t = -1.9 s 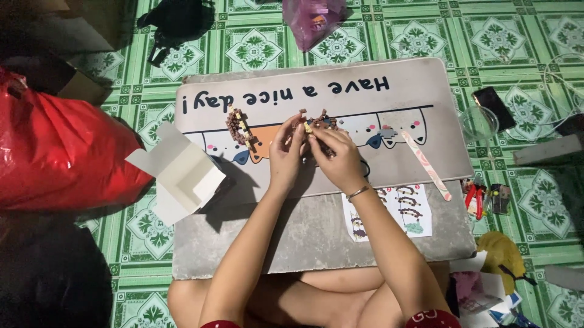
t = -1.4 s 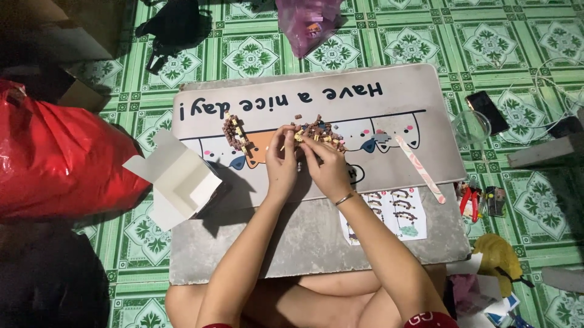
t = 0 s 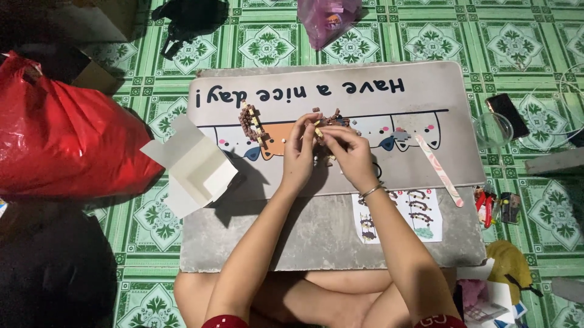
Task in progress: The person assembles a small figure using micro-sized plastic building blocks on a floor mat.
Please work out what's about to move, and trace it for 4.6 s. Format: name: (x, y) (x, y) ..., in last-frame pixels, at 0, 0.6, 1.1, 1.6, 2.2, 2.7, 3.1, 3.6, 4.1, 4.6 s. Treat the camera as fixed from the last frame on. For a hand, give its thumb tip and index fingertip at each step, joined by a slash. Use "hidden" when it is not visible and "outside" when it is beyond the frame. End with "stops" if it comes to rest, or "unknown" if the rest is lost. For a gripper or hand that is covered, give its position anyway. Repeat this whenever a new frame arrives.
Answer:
left hand: (311, 126)/(317, 114) (304, 124)/(314, 115) (327, 135)/(327, 127) (321, 132)/(321, 128) (313, 122)/(321, 114) (323, 125)/(313, 109) (323, 126)/(317, 113) (324, 127)/(316, 112) (325, 127)/(318, 112) (327, 130)/(323, 115)
right hand: (323, 137)/(319, 133) (347, 123)/(342, 119) (332, 134)/(333, 126) (323, 144)/(325, 137) (317, 146)/(322, 133) (324, 131)/(322, 122) (341, 124)/(339, 111) (328, 133)/(325, 125) (334, 129)/(329, 117) (325, 136)/(328, 131)

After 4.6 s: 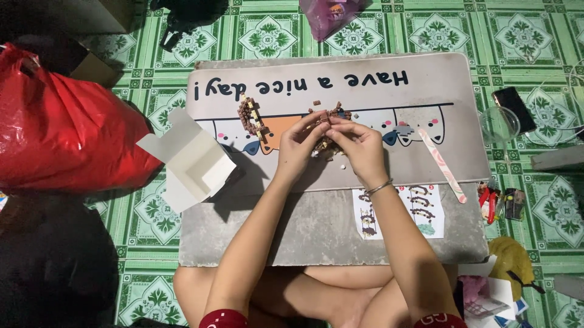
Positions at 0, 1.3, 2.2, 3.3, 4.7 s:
left hand: (329, 127)/(325, 112) (324, 130)/(323, 124) (323, 130)/(325, 119) (332, 130)/(330, 122) (321, 129)/(323, 125)
right hand: (327, 133)/(330, 128) (328, 134)/(324, 126) (328, 134)/(329, 119) (334, 128)/(335, 116) (327, 130)/(327, 119)

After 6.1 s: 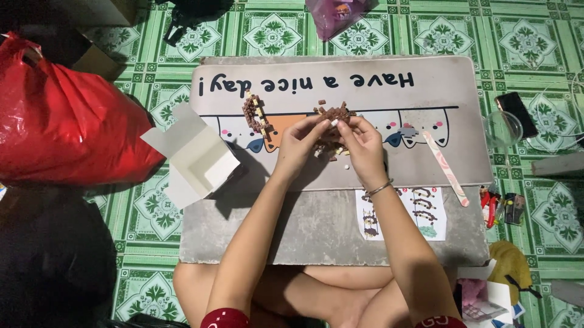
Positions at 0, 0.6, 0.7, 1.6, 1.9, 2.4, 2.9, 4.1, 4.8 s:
right hand: (340, 125)/(340, 122) (339, 124)/(342, 117) (339, 124)/(341, 115) (332, 130)/(340, 115) (334, 128)/(345, 111) (334, 133)/(350, 104) (333, 131)/(351, 106) (335, 133)/(339, 127) (340, 124)/(340, 118)

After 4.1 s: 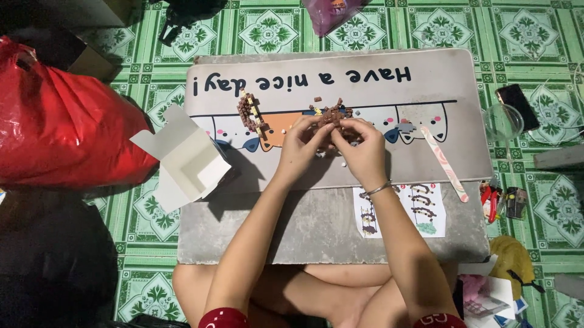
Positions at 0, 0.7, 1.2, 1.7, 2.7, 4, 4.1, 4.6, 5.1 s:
left hand: (333, 127)/(329, 119) (335, 127)/(330, 120) (331, 127)/(332, 115) (322, 138)/(320, 119) (332, 134)/(331, 118) (326, 129)/(321, 125) (327, 128)/(321, 124) (322, 128)/(319, 131) (324, 128)/(320, 129)

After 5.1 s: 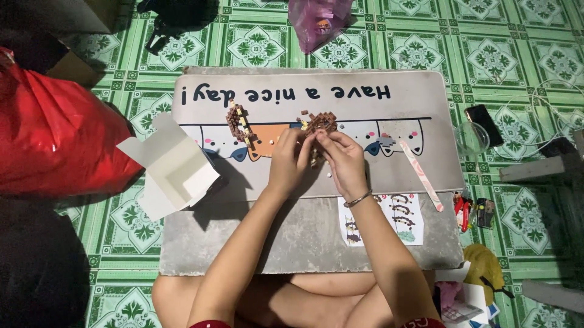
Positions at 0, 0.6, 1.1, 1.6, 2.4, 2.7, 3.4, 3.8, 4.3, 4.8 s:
brown and cream micro-block figure section: (321, 123) (311, 130) (314, 132) (309, 135) (320, 131) (315, 138) (317, 151) stops
left hand: (313, 137)/(309, 138) (309, 139)/(307, 130) (309, 140)/(306, 128) (304, 138)/(306, 121) (314, 136)/(322, 125) (310, 133)/(317, 133) (317, 153)/(321, 155) stops
right hand: (322, 135)/(321, 132) (319, 140)/(322, 131) (322, 140)/(323, 130) (335, 133)/(327, 126) (329, 137)/(332, 130) (320, 149)/(326, 138) (320, 159)/(321, 151) (320, 160)/(322, 156) stops

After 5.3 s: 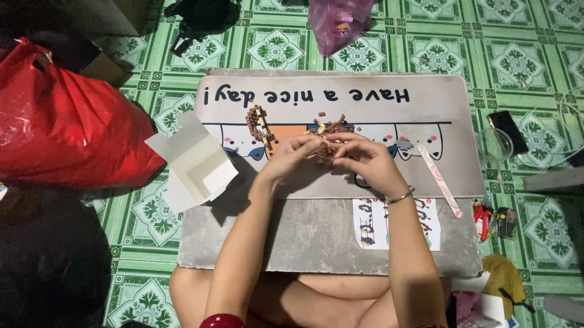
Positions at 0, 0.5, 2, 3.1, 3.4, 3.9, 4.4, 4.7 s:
left hand: (326, 141)/(334, 144) (316, 135)/(323, 132) (328, 139)/(322, 125) (320, 134)/(322, 125) (328, 143)/(329, 134) (328, 144)/(329, 137) (325, 144)/(328, 138) (319, 134)/(321, 127)
right hand: (334, 164)/(336, 159) (350, 137)/(349, 129) (333, 146)/(335, 136) (349, 139)/(348, 123) (330, 145)/(328, 136) (331, 146)/(329, 142) (335, 146)/(333, 141) (350, 134)/(350, 128)

